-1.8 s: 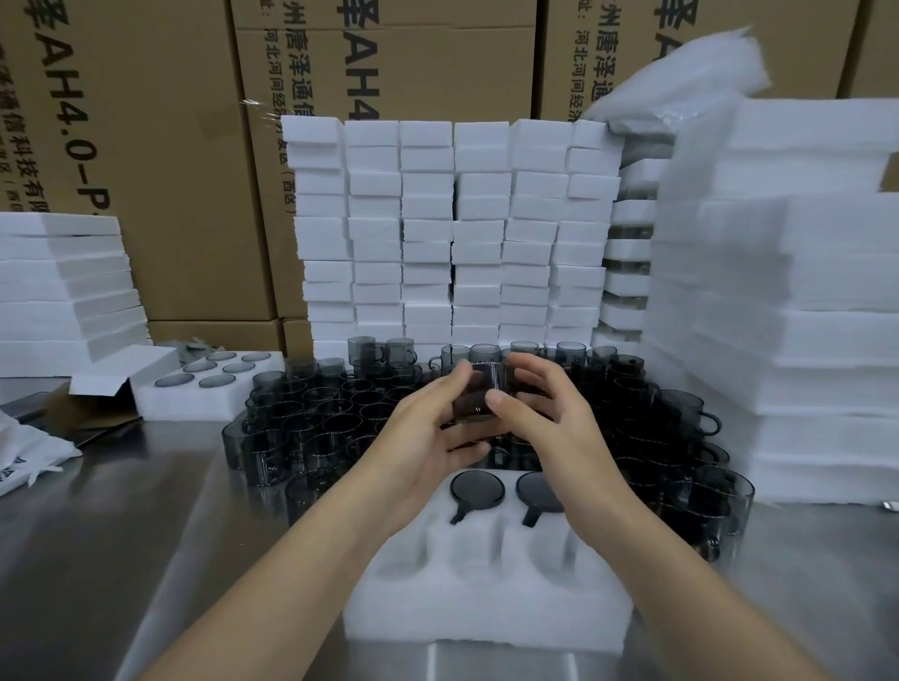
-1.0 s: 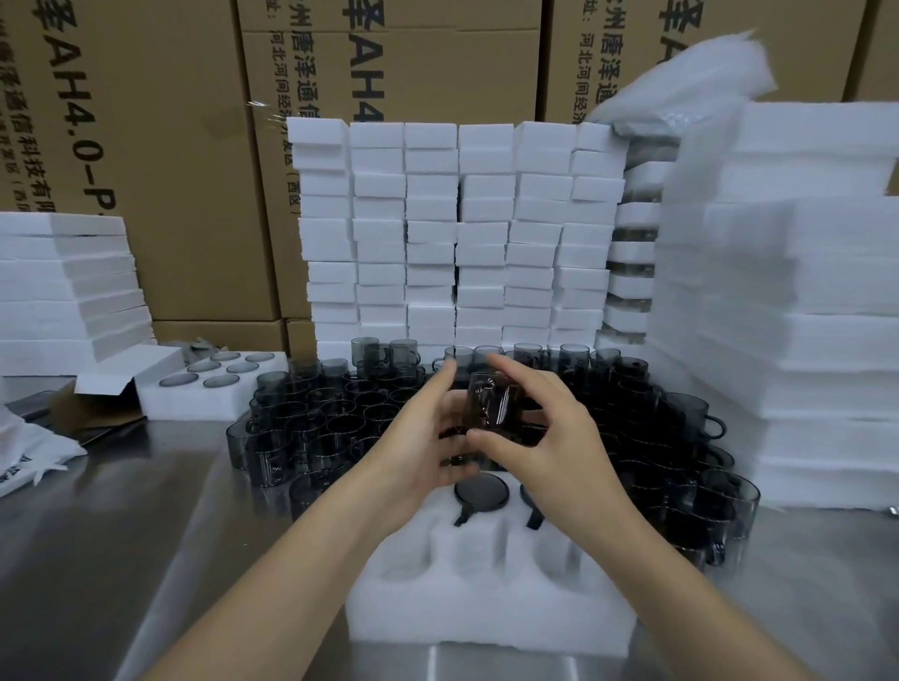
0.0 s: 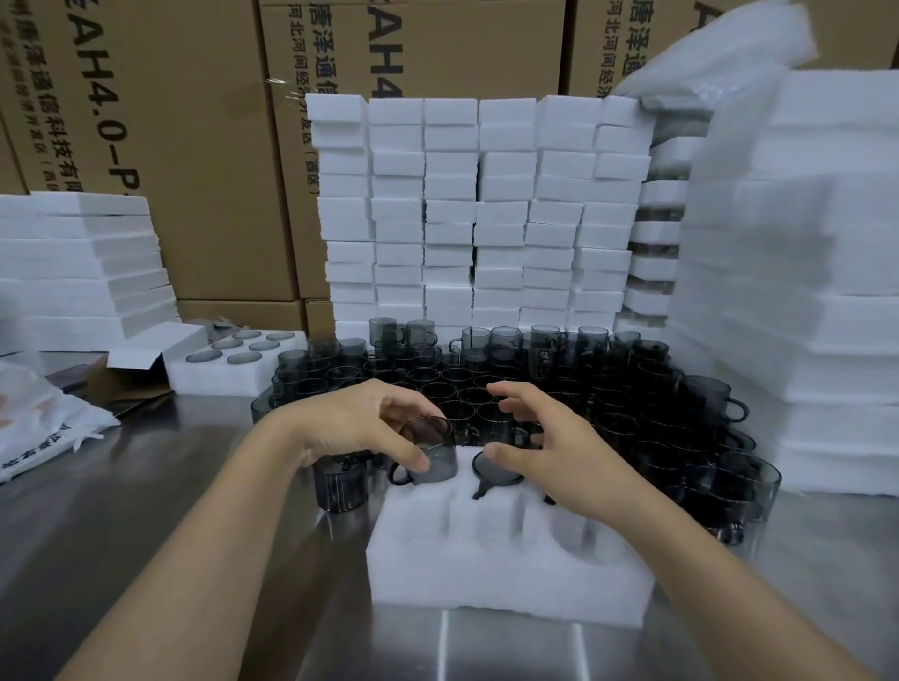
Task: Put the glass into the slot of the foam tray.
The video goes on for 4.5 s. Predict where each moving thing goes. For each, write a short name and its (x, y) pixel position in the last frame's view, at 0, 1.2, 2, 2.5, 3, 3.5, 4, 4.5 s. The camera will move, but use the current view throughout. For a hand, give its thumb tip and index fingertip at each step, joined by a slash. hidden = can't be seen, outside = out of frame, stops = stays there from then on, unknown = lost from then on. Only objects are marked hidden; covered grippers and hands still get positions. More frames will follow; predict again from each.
smoky glass cup with handle: (430, 449) (437, 470) (440, 461) stops
smoky glass cup with handle: hidden (581, 435) (582, 437) (579, 419) (502, 365) (516, 356) (512, 358) (524, 354)
left hand: (429, 466)/(449, 430) (505, 439)/(509, 424) (432, 422)/(431, 413) (428, 394)/(432, 394) (512, 394)/(502, 341) (516, 392)/(499, 329) (502, 399)/(499, 322) (504, 388)/(506, 308)
right hand: (487, 445)/(487, 382) (592, 402)/(576, 399) (590, 437)/(586, 448) (583, 406)/(574, 405) (522, 392)/(516, 350) (529, 388)/(538, 322) (512, 394)/(537, 327) (521, 392)/(535, 319)

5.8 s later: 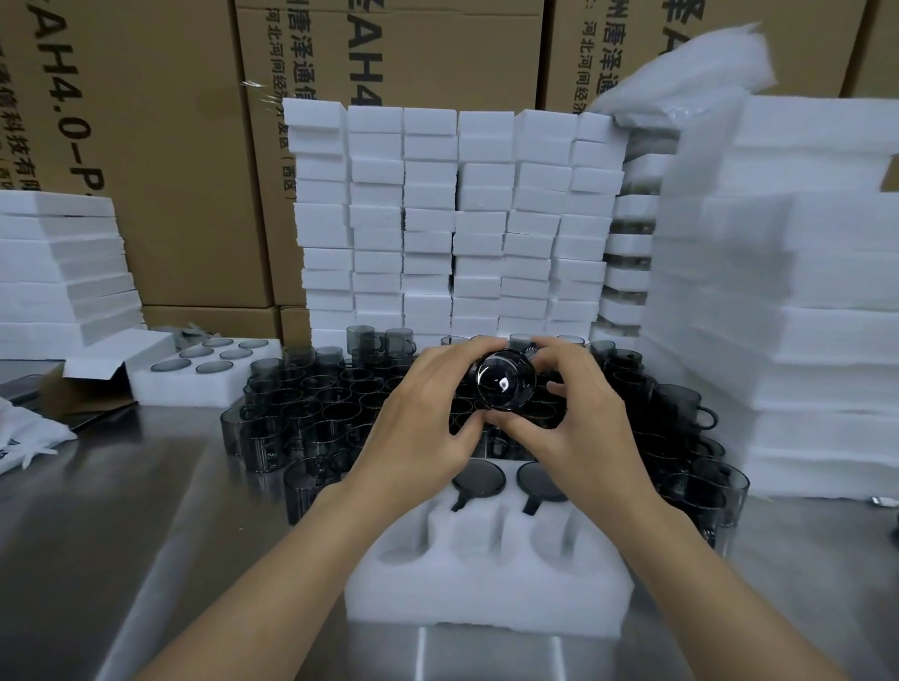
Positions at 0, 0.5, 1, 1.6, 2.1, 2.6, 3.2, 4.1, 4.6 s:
smoky glass cup with handle: (503, 379) (492, 358) (479, 366) (481, 370) (479, 368) (487, 366) (493, 371) (491, 377) (480, 375)
left hand: (482, 414)/(499, 341) (491, 379)/(491, 334) (454, 332)/(482, 375) (461, 349)/(490, 358) (462, 331)/(483, 343) (451, 338)/(504, 363) (477, 348)/(510, 362) (481, 351)/(510, 359) (471, 355)/(494, 360)
right hand: (488, 411)/(524, 367) (509, 391)/(524, 327) (522, 382)/(511, 369) (521, 387)/(512, 377) (504, 399)/(525, 339) (492, 401)/(511, 344) (491, 409)/(509, 340) (483, 411)/(511, 333) (486, 413)/(509, 341)

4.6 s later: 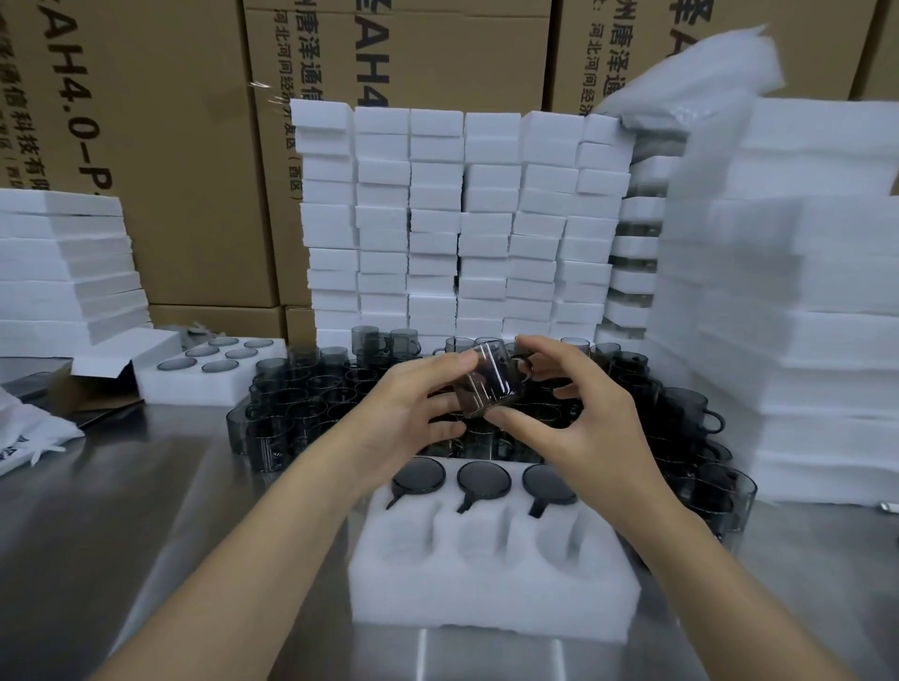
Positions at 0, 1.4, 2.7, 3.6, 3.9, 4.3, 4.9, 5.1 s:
smoky glass cup with handle: (486, 376) (406, 523) (402, 536) (438, 490) stops
white six-slot foam tray: (493, 549) (493, 549) (493, 549) (493, 549) (493, 549) (493, 549) (494, 538) (508, 512)
left hand: (479, 357)/(501, 362) (418, 555)/(427, 492) (424, 557)/(435, 513) (489, 444)/(467, 460) (484, 440)/(464, 460) (405, 390)/(407, 409) (385, 377)/(393, 393) (385, 385)/(391, 402)
right hand: (492, 414)/(516, 343) (521, 426)/(501, 399) (549, 413)/(535, 398) (545, 426)/(525, 406) (541, 441)/(528, 427) (516, 436)/(514, 430) (482, 508)/(480, 446) (488, 482)/(491, 439)

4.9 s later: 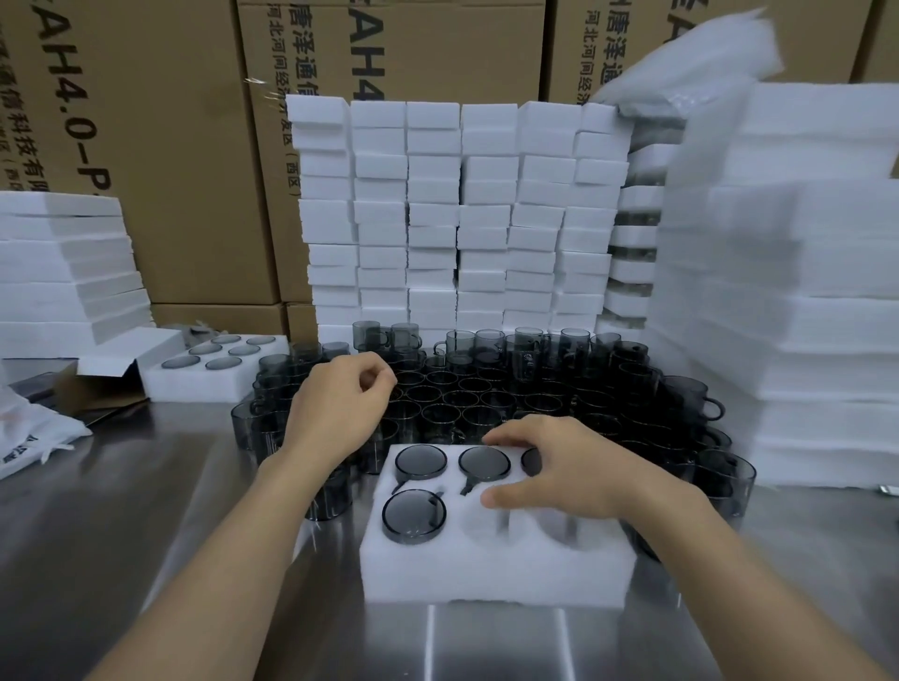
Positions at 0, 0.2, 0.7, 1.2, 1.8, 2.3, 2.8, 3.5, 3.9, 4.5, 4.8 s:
smoky glass cup with handle: (371, 452) (371, 452) (371, 452) (373, 451) (487, 377) (480, 364) (498, 366) (504, 368) (500, 351) (497, 333) (522, 358)
white six-slot foam tray: (496, 525) (509, 501) (504, 489) stops
left hand: (387, 371)/(394, 386) (387, 378)/(393, 395) (395, 408)/(387, 425) (390, 436)/(385, 450) (458, 361)/(474, 373) (486, 347)/(495, 351) (496, 399)/(493, 335) (498, 402)/(488, 334) (490, 385)/(482, 311) (485, 368)/(474, 301) (498, 373)/(506, 344)
right hand: (484, 496)/(481, 437) (490, 471)/(492, 430) (492, 464)/(500, 442) (487, 452)/(501, 435) (470, 410)/(484, 380) (472, 410)/(514, 341) (539, 371)/(523, 347) (547, 363)/(534, 329) (547, 351)/(543, 303) (535, 358)/(556, 291) (506, 363)/(496, 362)

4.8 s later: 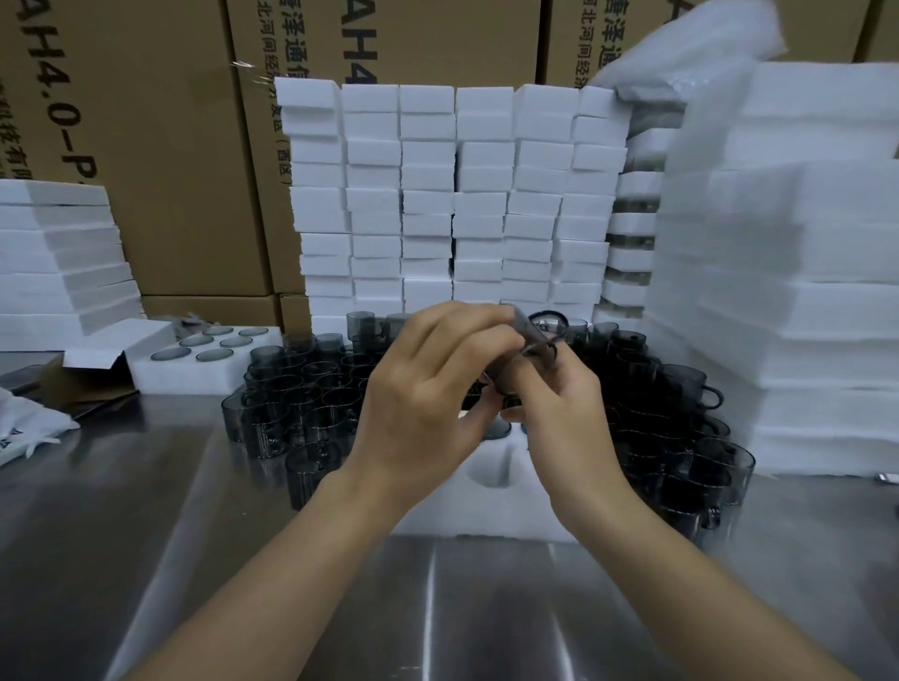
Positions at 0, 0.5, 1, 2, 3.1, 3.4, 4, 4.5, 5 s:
smoky glass cup with handle: (517, 344) (523, 359) (425, 305) (477, 332) (497, 321) (488, 322) (489, 330) (491, 339) (498, 337)
left hand: (493, 361)/(501, 330) (488, 364)/(503, 344) (438, 334)/(403, 288) (462, 312)/(477, 321) (456, 319)/(493, 330) (478, 333)/(483, 297) (465, 320)/(502, 315) (479, 325)/(493, 338) (466, 333)/(489, 316)
right hand: (501, 351)/(491, 350) (502, 377)/(497, 352) (444, 527)/(453, 533) (499, 371)/(512, 305) (531, 328)/(543, 288) (506, 358)/(531, 295) (488, 367)/(501, 314) (488, 373)/(509, 309) (494, 371)/(517, 299)

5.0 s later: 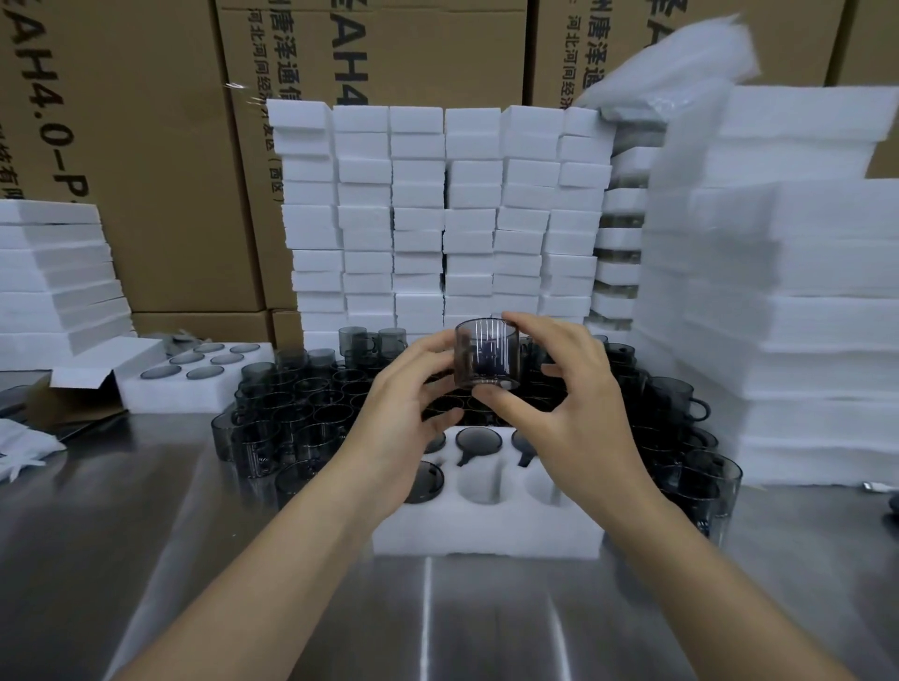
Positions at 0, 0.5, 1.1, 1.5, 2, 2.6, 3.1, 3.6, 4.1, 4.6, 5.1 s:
smoky glass cup with handle: (486, 354) (463, 371) (490, 464) (484, 469) (483, 476) stops
smoky glass cup with handle: (298, 487) (298, 487) (298, 487) (298, 487) (298, 487) (298, 487) (298, 487) (298, 487) (298, 487) (322, 454) (449, 408)
left hand: (455, 351)/(477, 333) (445, 346)/(485, 359) (499, 471)/(488, 436) (492, 484)/(490, 439) (498, 491)/(498, 455) (492, 485)/(495, 461) (464, 428)/(467, 431) (349, 446)/(350, 438) (326, 432)/(331, 423) (341, 421)/(341, 416) (445, 374)/(450, 374)
right hand: (483, 388)/(504, 317) (469, 405)/(489, 338) (560, 358)/(546, 350) (553, 359)/(541, 362) (537, 373)/(525, 378) (489, 456)/(505, 465) (487, 458)/(510, 468) (487, 447)/(511, 459) (486, 448)/(510, 460) (488, 442)/(506, 454) (449, 440)/(459, 377)

